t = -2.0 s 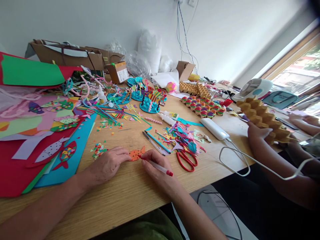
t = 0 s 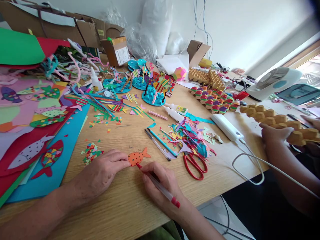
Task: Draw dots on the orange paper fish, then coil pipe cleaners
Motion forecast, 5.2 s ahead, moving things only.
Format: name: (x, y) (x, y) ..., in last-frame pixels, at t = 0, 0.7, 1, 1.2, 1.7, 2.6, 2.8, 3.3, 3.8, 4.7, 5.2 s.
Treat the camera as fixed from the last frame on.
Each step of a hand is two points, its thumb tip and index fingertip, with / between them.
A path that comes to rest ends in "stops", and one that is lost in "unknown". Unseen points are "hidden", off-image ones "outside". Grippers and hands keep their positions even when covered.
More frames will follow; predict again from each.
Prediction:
red pen with clear barrel: (158, 185) (199, 164) (194, 178) (194, 176) (170, 170) (158, 181) stops
right hand: (146, 176)/(142, 177) (193, 146)/(177, 152) (178, 158)/(167, 160) (180, 156)/(165, 156) (155, 162)/(151, 163) (144, 172)/(142, 174) (144, 173)/(142, 175) stops

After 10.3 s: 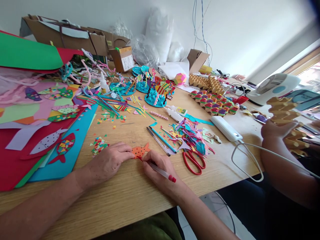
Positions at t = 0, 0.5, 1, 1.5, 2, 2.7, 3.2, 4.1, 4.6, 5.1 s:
red pen with clear barrel: (158, 169) (159, 170) (158, 170) (158, 170) (165, 166) (160, 160) (161, 157) (161, 155) (156, 158) (156, 159)
right hand: (145, 163)/(144, 166) (146, 163)/(145, 166) (146, 163)/(144, 167) (146, 163)/(144, 166) (150, 159)/(149, 161) (144, 154)/(144, 155) (147, 152)/(146, 154) (148, 152)/(147, 153) (144, 154)/(144, 155) (144, 155)/(143, 157)

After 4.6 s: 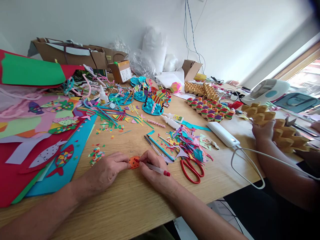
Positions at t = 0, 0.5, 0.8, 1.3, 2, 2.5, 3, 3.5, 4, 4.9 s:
right hand: (141, 164)/(141, 165) (141, 165)/(141, 166) (140, 165)/(141, 167) (140, 166)/(140, 168) (140, 166)/(140, 167) (139, 168)/(139, 170) stops

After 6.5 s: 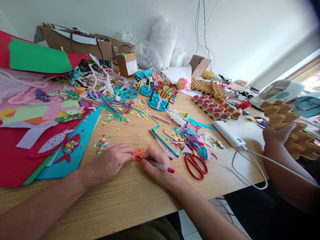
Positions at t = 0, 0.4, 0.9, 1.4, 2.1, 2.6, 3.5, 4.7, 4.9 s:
red pen with clear barrel: (158, 165) (158, 164) (157, 165) (156, 165) (158, 165) (157, 165) (157, 165) (173, 157) (182, 156)
right hand: (143, 160)/(144, 163) (143, 160)/(144, 163) (144, 161)/(145, 164) (144, 161)/(145, 164) (144, 161)/(144, 164) (144, 161)/(145, 164) (144, 161)/(144, 164) (157, 152)/(158, 153) (166, 149)/(168, 150)

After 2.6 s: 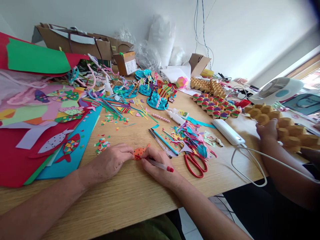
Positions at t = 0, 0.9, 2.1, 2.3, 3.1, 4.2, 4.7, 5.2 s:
red pen with clear barrel: (157, 164) (157, 164) (172, 156) (181, 155) (164, 153) (168, 155) (158, 159) (157, 160)
right hand: (143, 160)/(144, 163) (144, 160)/(144, 163) (157, 151)/(158, 152) (165, 148)/(167, 149) (150, 152)/(152, 153) (155, 153)/(155, 153) (145, 156)/(145, 157) (144, 157)/(145, 159)

